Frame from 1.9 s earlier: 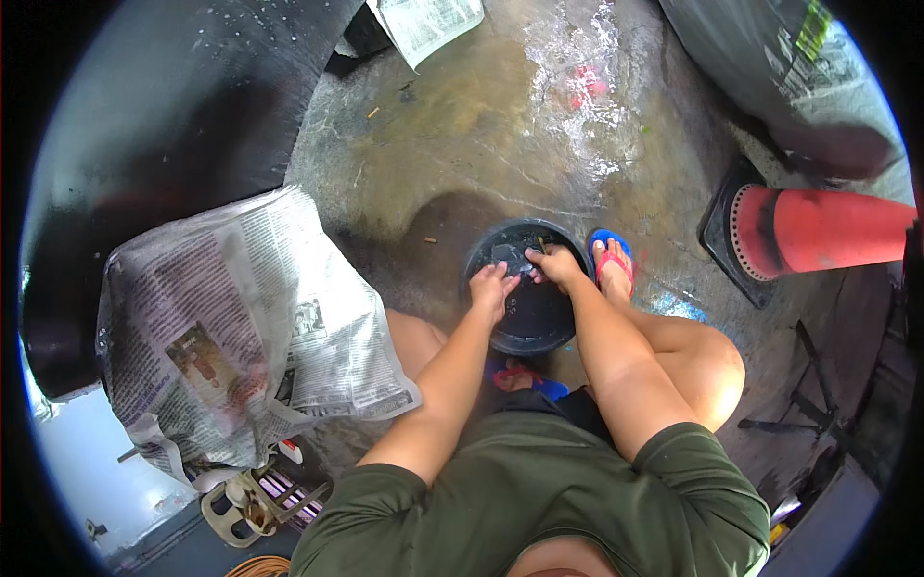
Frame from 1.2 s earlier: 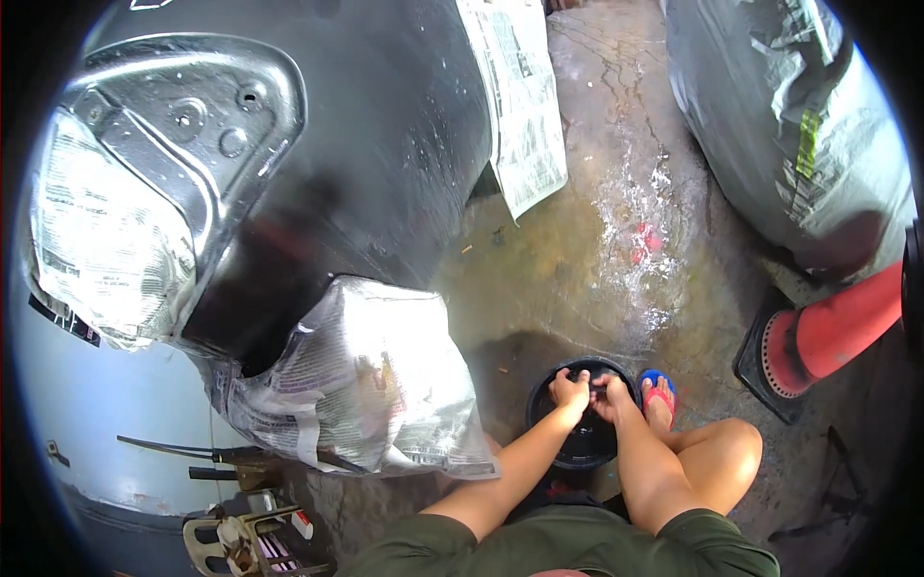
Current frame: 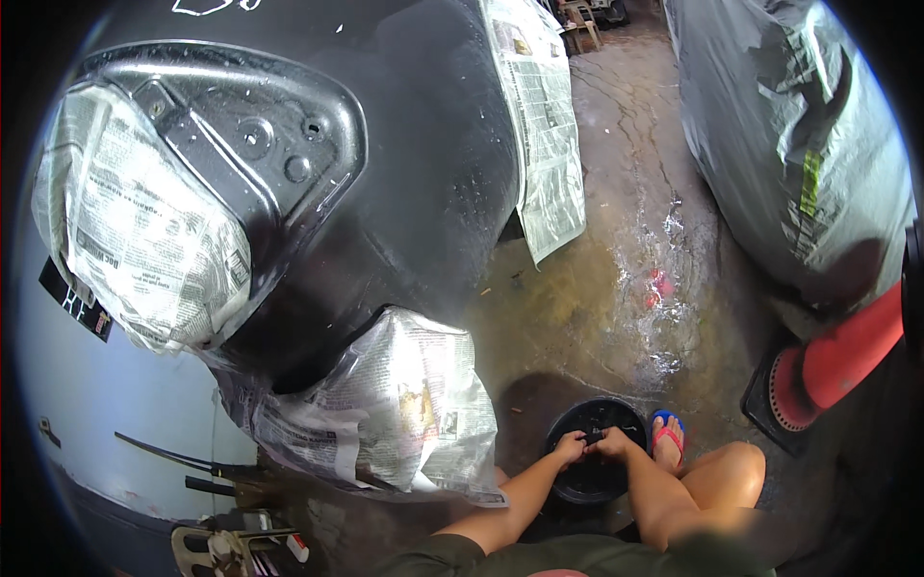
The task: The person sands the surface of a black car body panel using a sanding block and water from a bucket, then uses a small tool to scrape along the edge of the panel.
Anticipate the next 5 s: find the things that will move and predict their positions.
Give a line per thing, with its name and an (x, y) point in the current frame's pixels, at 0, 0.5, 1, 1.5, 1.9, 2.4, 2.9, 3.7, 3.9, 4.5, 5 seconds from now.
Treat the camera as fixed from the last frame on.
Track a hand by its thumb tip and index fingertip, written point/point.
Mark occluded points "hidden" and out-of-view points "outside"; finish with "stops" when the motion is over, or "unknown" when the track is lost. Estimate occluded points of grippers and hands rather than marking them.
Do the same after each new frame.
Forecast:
dark grey sandpaper sanding block: (593, 437) (551, 284) hidden hidden hidden hidden hidden hidden hidden hidden (464, 100)
left hand: (588, 443)/(587, 433) (575, 505)/(590, 437) (302, 277)/(284, 248) (288, 291)/(264, 282) (306, 289)/(266, 278) (295, 294)/(262, 281) (290, 295)/(256, 284) (297, 295)/(262, 284) (294, 286)/(261, 278) (269, 300)/(242, 294) (267, 292)/(246, 287)
right hand: (584, 455)/(592, 448) (554, 286)/(556, 264) (383, 115)/(416, 74) (373, 147)/(395, 82) (367, 214)/(382, 130) (372, 173)/(388, 100) (352, 313)/(365, 213) (382, 179)/(418, 131) (424, 123)/(454, 93) (403, 180)/(425, 128) (445, 109)/(470, 90)

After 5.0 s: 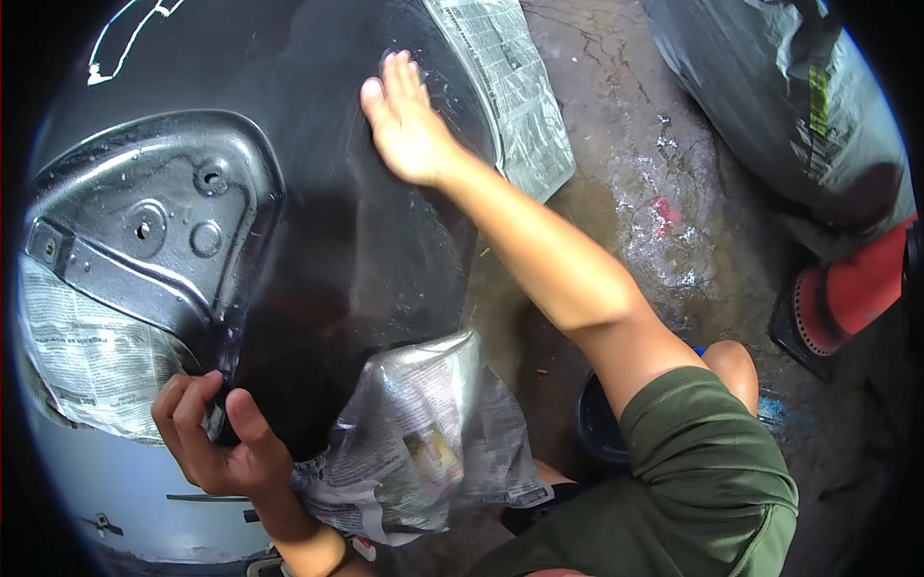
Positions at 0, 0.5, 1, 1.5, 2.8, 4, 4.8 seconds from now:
left hand: (227, 392)/(208, 386) (222, 405)/(202, 401) (225, 395)/(205, 394) (220, 395)/(200, 394) (218, 398)/(199, 403) (214, 408)/(196, 412) (235, 384)/(213, 391)
right hand: (368, 89)/(396, 58) (347, 242)/(350, 160) (350, 146)/(373, 87) (363, 131)/(382, 75) (372, 197)/(385, 131) (292, 296)/(278, 201) (355, 96)/(383, 57)

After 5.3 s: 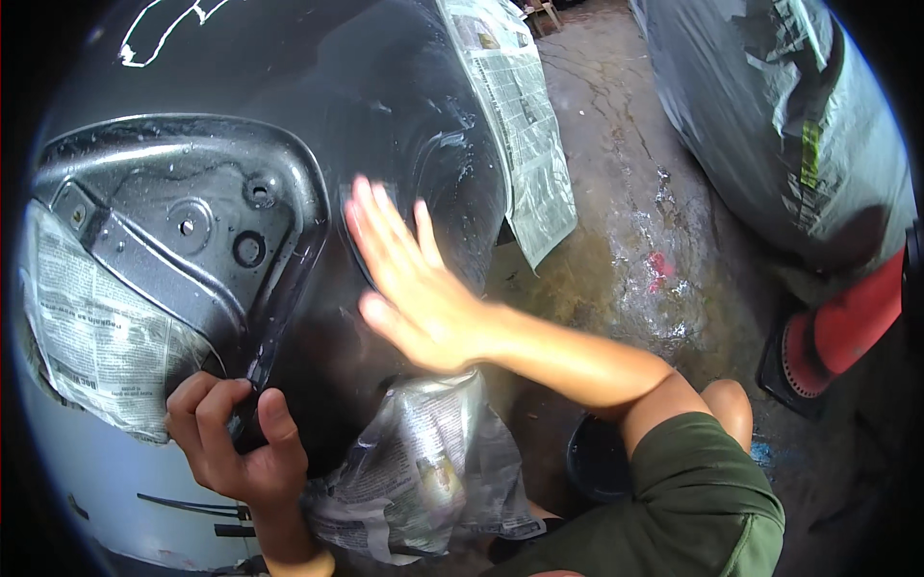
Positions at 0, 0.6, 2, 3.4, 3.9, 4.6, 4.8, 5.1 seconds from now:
dark grey sandpaper sanding block: (358, 238) (360, 193) (565, 235) (623, 416) (500, 287) (531, 266) (560, 262) (563, 259)
left hand: (267, 387)/(237, 394) (265, 393)/(233, 398) (432, 165)/(400, 94) (602, 433)/(597, 443) (558, 483)/(535, 432) (467, 198)/(453, 134) (462, 171)/(451, 119) (411, 87)/(372, 24)
right hand: (359, 305)/(354, 205) (350, 274)/(346, 177) (599, 216)/(563, 190) (614, 431)/(616, 432) (500, 287)/(479, 258) (525, 266)/(521, 242) (553, 257)/(548, 235) (559, 256)/(556, 235)

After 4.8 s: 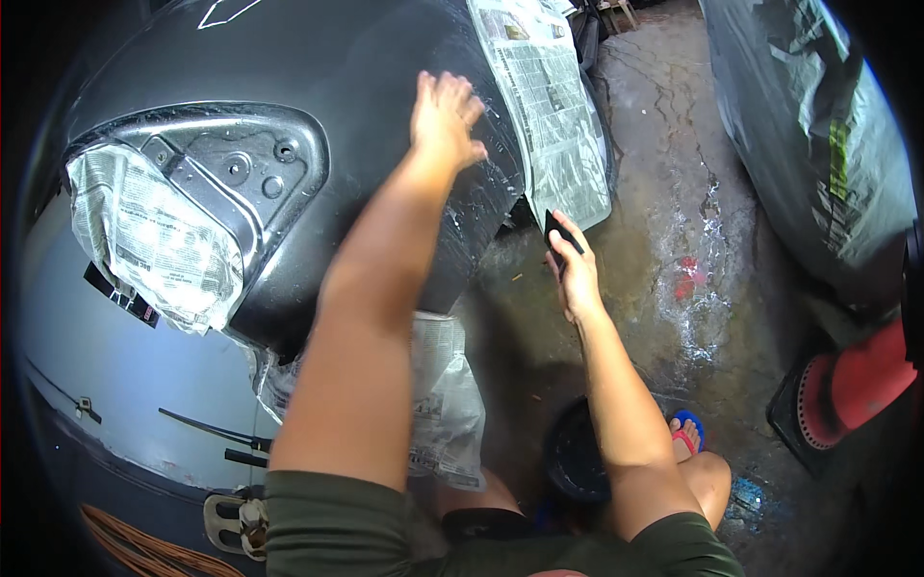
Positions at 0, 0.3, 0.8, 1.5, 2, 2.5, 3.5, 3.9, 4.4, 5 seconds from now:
dark grey sandpaper sanding block: (559, 241) (562, 238) (568, 356) (587, 419) hidden hidden hidden hidden hidden (585, 375)
left hand: (476, 149)/(471, 103) (433, 74)/(398, 20) (462, 137)/(458, 85) (330, 317)/(336, 262) (259, 326)/(230, 310) (276, 363)/(237, 315) (268, 340)/(232, 317) (264, 334)/(227, 321) (578, 445)/(560, 406) (573, 367)/(569, 366)
right hand: (549, 234)/(553, 214) (557, 233)/(560, 215) (562, 353)/(551, 343) (579, 423)/(583, 426) (346, 285)/(337, 221) (366, 240)/(352, 192) (592, 443)/(580, 432) (595, 445)/(591, 440) (599, 418)/(591, 413) (581, 381)/(577, 353)

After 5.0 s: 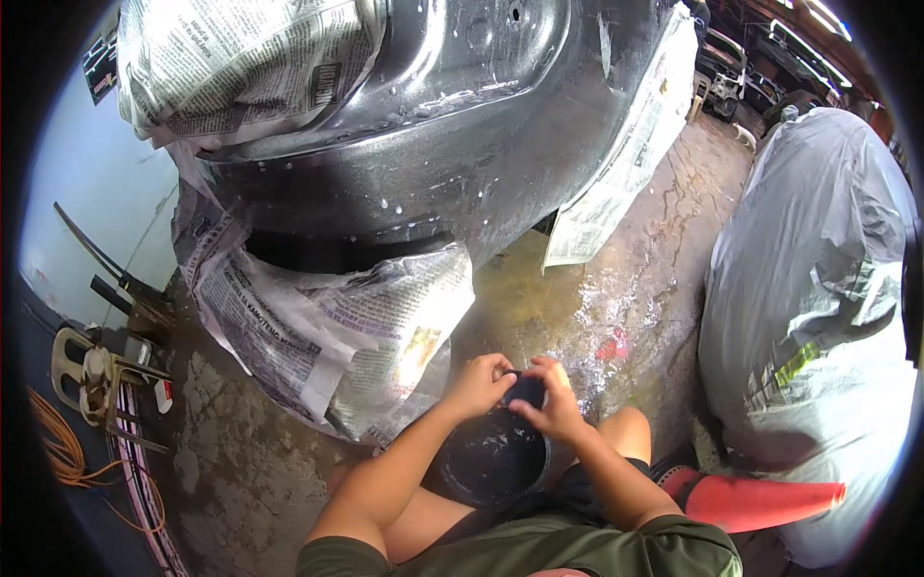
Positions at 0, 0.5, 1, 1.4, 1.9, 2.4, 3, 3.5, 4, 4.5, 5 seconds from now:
dark grey sandpaper sanding block: (525, 392) (514, 394) (558, 236) (528, 149) (542, 137) (513, 150) (476, 175) (427, 222) (536, 166) (499, 191) (425, 237)
left hand: (518, 379)/(511, 376) (506, 387)/(502, 381) (496, 369)/(498, 373) (533, 382)/(529, 378) (523, 412)/(523, 398) (513, 422)/(510, 406) (503, 436)/(503, 415) (512, 434)/(512, 412) (514, 432)/(512, 410) (508, 437)/(504, 417) (505, 435)/(503, 414)
right hand: (521, 396)/(532, 371) (514, 414)/(515, 385) (544, 269)/(558, 219) (494, 170)/(527, 113) (514, 153)/(543, 108) (496, 167)/(530, 111) (463, 199)/(485, 128) (417, 272)/(388, 205) (519, 206)/(495, 147) (482, 235)/(456, 168) (422, 254)/(431, 154)

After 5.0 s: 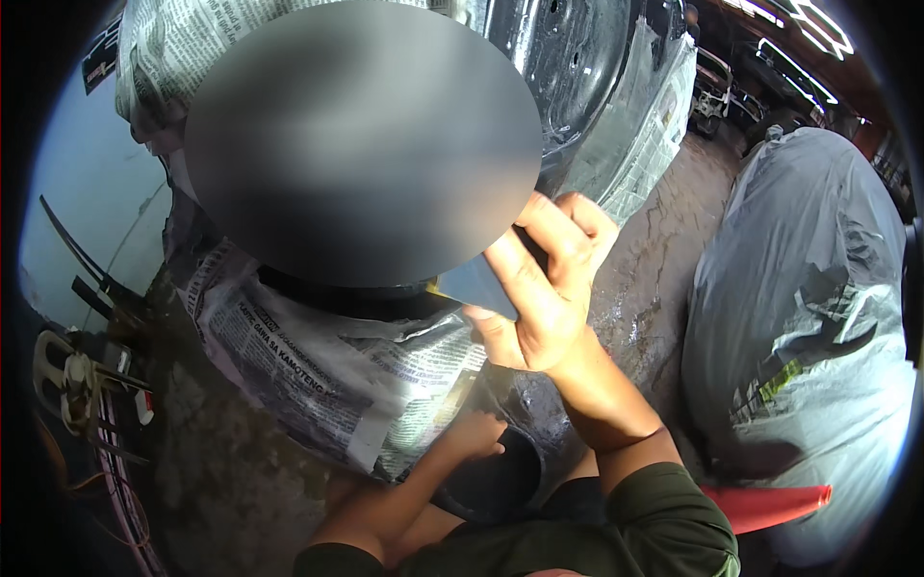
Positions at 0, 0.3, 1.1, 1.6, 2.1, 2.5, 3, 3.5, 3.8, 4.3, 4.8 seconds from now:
dark grey sandpaper sanding block: (476, 283) (532, 276) (563, 189) hidden hidden hidden hidden (531, 191) (475, 247) (575, 148) (517, 226)
left hand: (502, 454)/(498, 434) (508, 447)/(506, 425) (512, 446)/(511, 422) (516, 447)/(514, 426) (503, 446)/(504, 422) (509, 439)/(510, 415) (511, 450)/(513, 422) (499, 453)/(496, 427) (502, 460)/(500, 435) (499, 461)/(498, 437) (498, 458)/(492, 434)
right hand: (471, 299)/(484, 196) (504, 258)/(541, 183) (552, 212)/(581, 160) (515, 241)/(552, 163) (449, 276)/(499, 173) (495, 251)/(544, 169) (546, 236)/(567, 170) (536, 241)/(556, 159) (527, 264)/(547, 176) (573, 193)/(589, 141) (521, 247)/(540, 179)

